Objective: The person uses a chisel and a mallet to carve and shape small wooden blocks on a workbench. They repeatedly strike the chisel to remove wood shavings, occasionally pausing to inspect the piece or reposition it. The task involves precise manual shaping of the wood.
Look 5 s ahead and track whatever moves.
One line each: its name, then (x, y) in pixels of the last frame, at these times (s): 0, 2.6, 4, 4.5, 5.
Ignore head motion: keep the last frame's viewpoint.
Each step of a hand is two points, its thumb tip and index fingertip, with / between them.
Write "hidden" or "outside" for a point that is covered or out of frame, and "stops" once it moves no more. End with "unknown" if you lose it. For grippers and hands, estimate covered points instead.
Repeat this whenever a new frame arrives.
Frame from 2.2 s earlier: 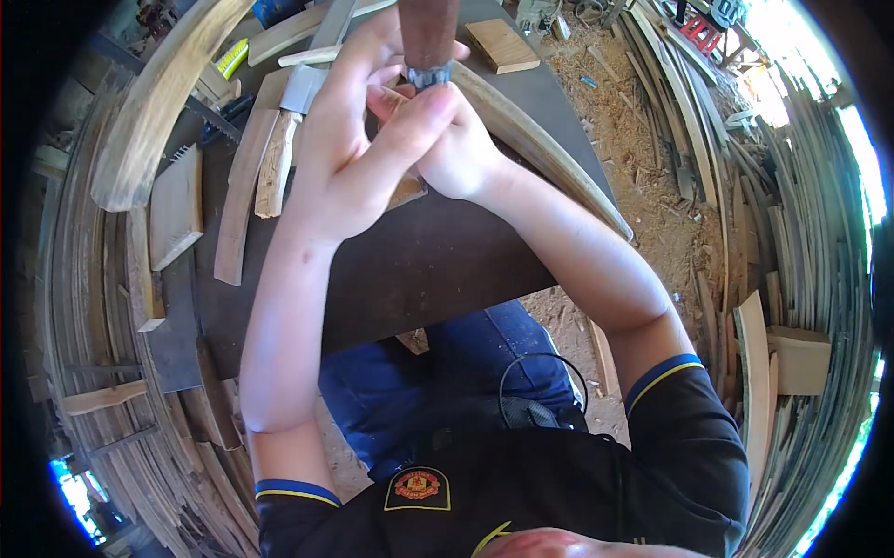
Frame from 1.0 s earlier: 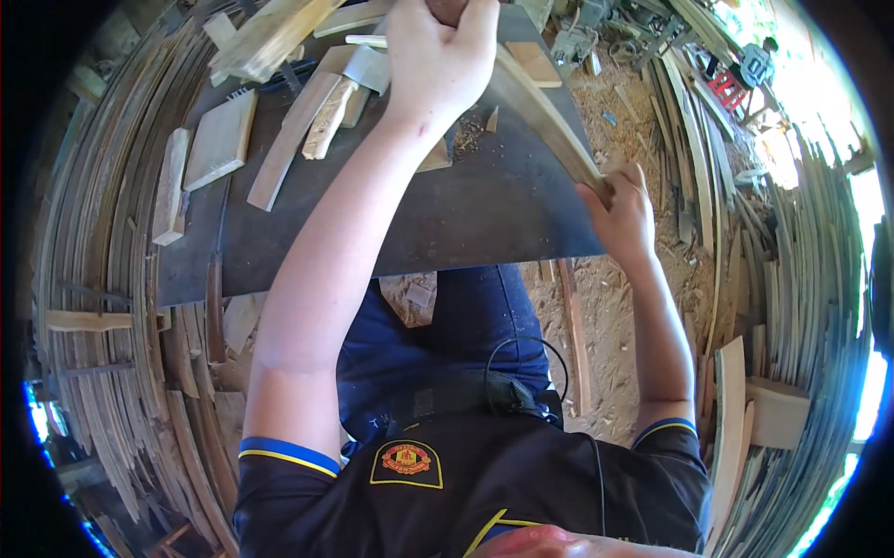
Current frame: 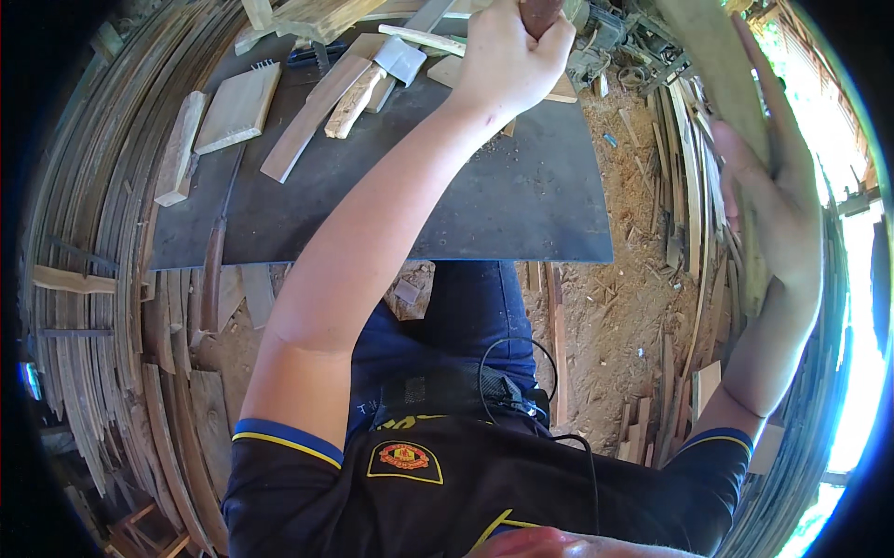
chisel with a reddish-brown wooden handle: (538, 22) hidden (436, 79) (504, 74) (502, 64)
long curved wooden stick: (726, 91) (788, 203) (529, 132) (565, 159) (565, 159)
left hand: (555, 14)/(540, 17) (539, 6)/(527, 11) (459, 72)/(458, 60) (511, 129)/(487, 92) (478, 179)/(475, 113)
right hand: (717, 123)/(734, 60) (743, 76)/(757, 18) (527, 127)/(545, 108) (485, 142)/(482, 127) (477, 135)/(483, 127)

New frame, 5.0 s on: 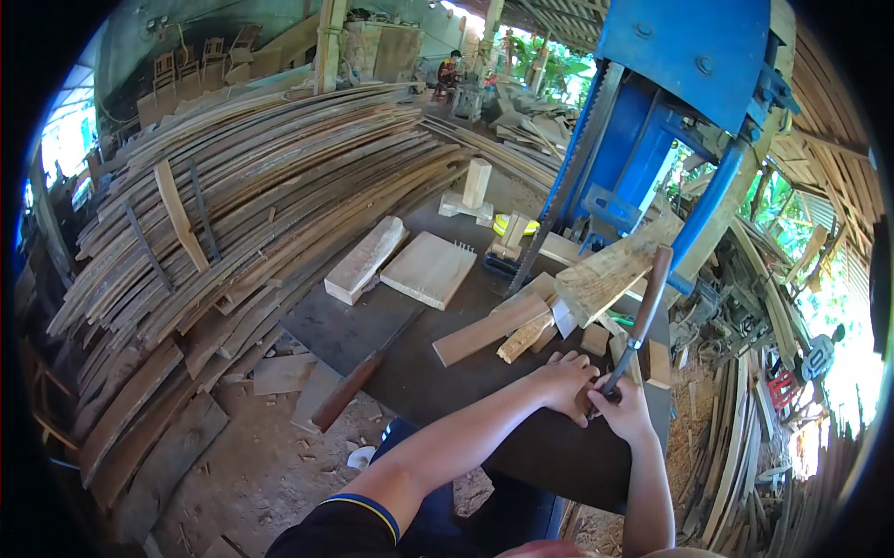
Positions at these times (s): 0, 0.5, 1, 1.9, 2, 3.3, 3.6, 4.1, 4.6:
chisel with a reddish-brown wooden handle: (633, 343) (634, 340) (639, 339) (666, 362) (673, 366) (680, 377) (678, 372) (687, 357) (706, 369)
long curved wooden stick: (631, 370) (631, 370) (631, 370) (631, 370) (631, 370) (631, 370) (631, 370) (631, 370) (636, 442)
small wooden block with a chiselled edge: (584, 397) (586, 394) (587, 389) (580, 399) (580, 401) (586, 412) (587, 408) (600, 421) hidden
left hand: (577, 428)/(595, 374) (578, 423)/(589, 382) (576, 422)/(584, 392) (577, 434)/(590, 388) (576, 436)/(589, 389) (588, 443)/(596, 393) (585, 438)/(597, 385) (713, 369)/(703, 364) (713, 378)/(706, 364)
right hand: (592, 394)/(598, 390) (596, 384)/(598, 381) (599, 388)/(600, 386) (646, 370)/(639, 387) (656, 371)/(646, 387) (656, 376)/(649, 376) (656, 374)/(646, 376) (631, 388)/(645, 360) (643, 423)/(673, 404)

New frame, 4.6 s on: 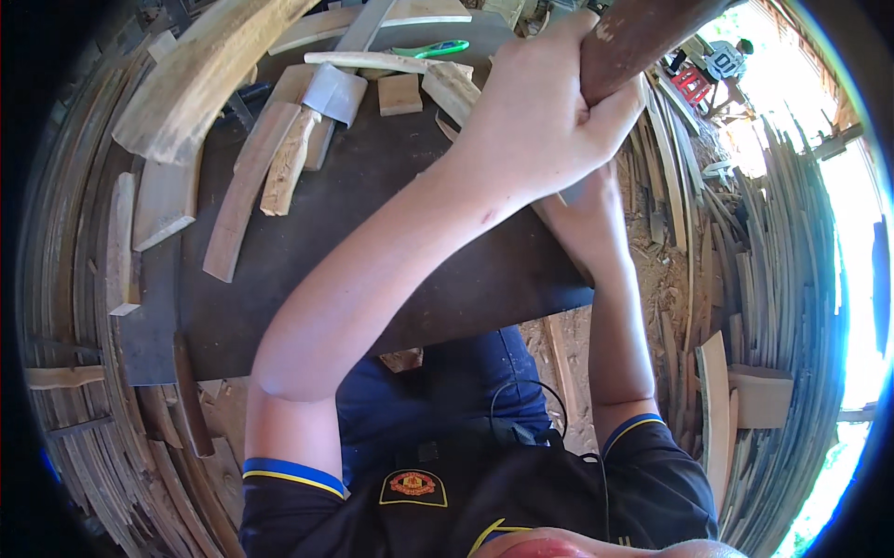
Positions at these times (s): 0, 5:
chisel with a reddish-brown wooden handle: (608, 73) (575, 41)
long curved wooden stick: (545, 202) (825, 178)
left hand: (630, 87)/(603, 65) (596, 42)/(577, 38)

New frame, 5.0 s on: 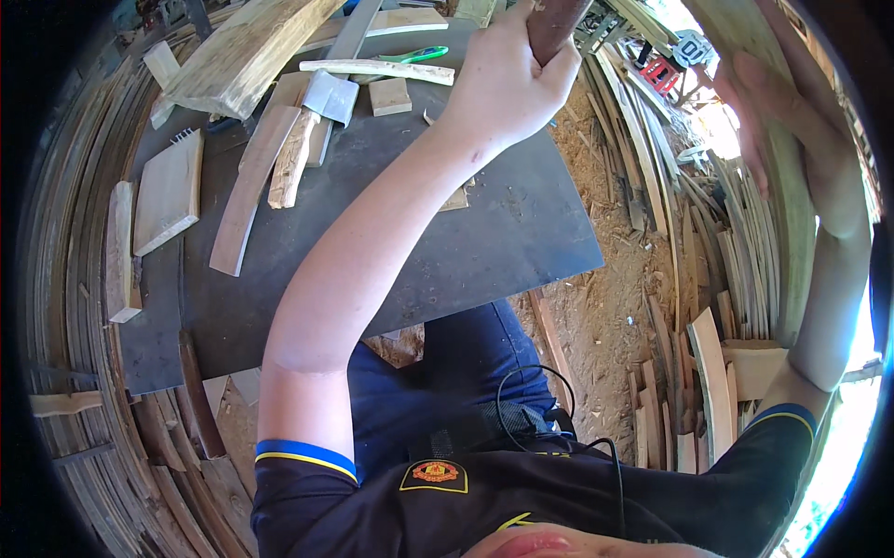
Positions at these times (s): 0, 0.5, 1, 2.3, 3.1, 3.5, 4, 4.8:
chisel with a reddish-brown wooden handle: (548, 39) (534, 43) (544, 42) outside (542, 69) (544, 110) (598, 135) (468, 173)
long curved wooden stick: (775, 126) (780, 153) (814, 155) (503, 132) stops
small wooden block with a chiselled edge: (454, 199) (454, 199) (454, 199) (454, 199) (448, 189) (445, 184) (444, 186) (453, 185)
left hand: (565, 39)/(549, 37) (564, 36)/(550, 37) (575, 42)/(553, 53) (490, 53)/(468, 24) (451, 210)/(432, 166) (448, 216)/(441, 156) (452, 217)/(438, 156) (460, 217)/(445, 172)
right hand: (765, 68)/(742, 20) (774, 57)/(754, 7) (783, 87)/(771, 29) outside outside outside (674, 82)/(687, 100) (509, 23)/outside

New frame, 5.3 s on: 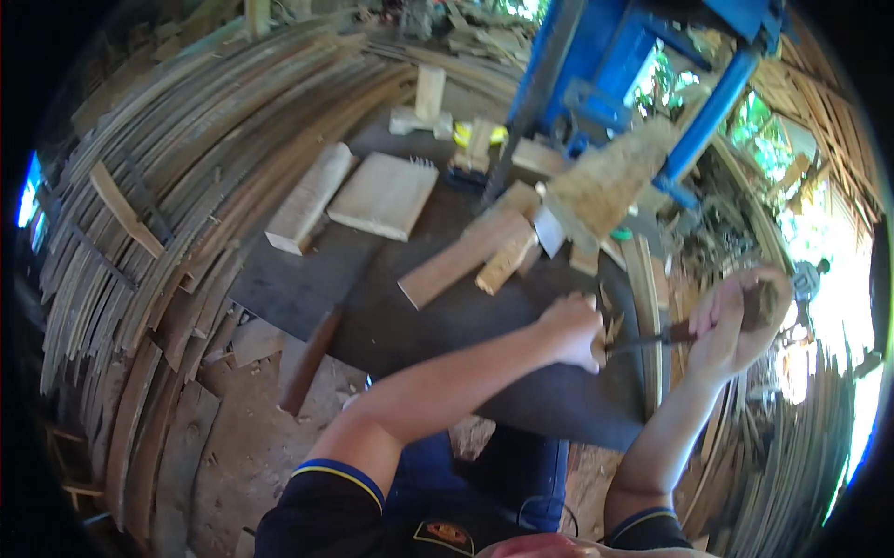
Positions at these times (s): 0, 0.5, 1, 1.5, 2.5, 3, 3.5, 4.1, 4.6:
chisel with a reddish-brown wooden handle: (666, 336) (680, 344) (668, 313) (656, 274) (631, 248) (616, 238) (618, 230) (618, 239) (615, 241)
long curved wooden stick: (648, 321) (648, 321) (648, 321) (648, 321) (648, 321) (648, 321) (650, 314) (805, 308) (870, 326)
small wooden block with a chiselled edge: (598, 345) (602, 352) (586, 328) (595, 325) (601, 312) stops
left hand: (591, 369)/(588, 331) (593, 370)/(595, 331) (577, 348)/(579, 318) (593, 337)/(584, 311) (605, 291)/(601, 271) (601, 267)/(587, 283) stops
right hand: (736, 279)/(758, 266) (759, 308)/(765, 295) (755, 278)/(758, 263) (726, 191)/(716, 182) (688, 181)/(685, 174) (663, 241)/(680, 222) (635, 369)/(655, 362) (778, 369)/(799, 318) (835, 359)/(860, 318)

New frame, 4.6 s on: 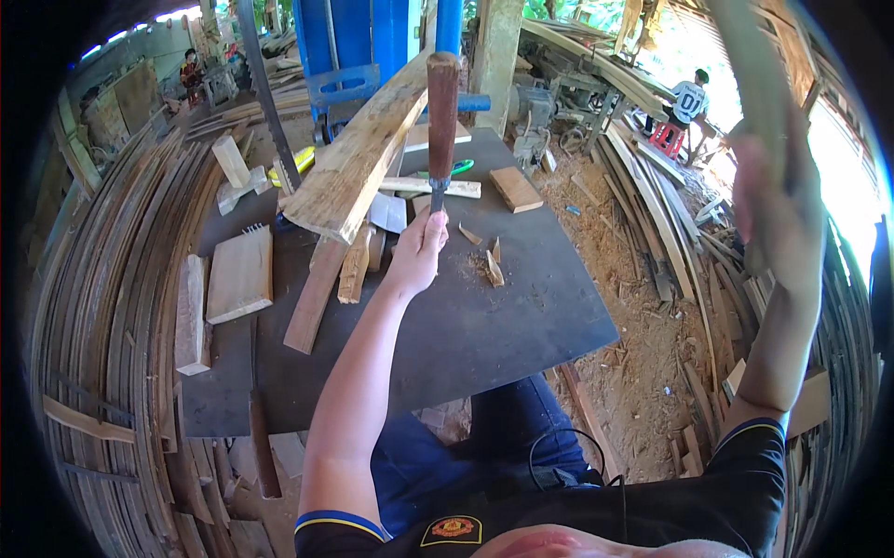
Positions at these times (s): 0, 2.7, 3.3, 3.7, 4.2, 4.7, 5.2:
chisel with a reddish-brown wooden handle: (439, 184) (414, 175) (412, 185) (413, 181) (406, 189) stops
long curved wooden stick: (757, 91) (715, 196) (725, 183) (775, 189) (586, 171) (545, 249) (524, 226)
left hand: (437, 211)/(442, 231) (420, 211)/(429, 234) (418, 215)/(422, 239) (413, 217)/(424, 238) stops
right hand: (735, 151)/(743, 92) (688, 126)/(672, 52) (682, 145)/(657, 104) (720, 109)/(695, 87) (631, 285)/(623, 215) (555, 301)/(563, 268) (527, 267)/(538, 234)

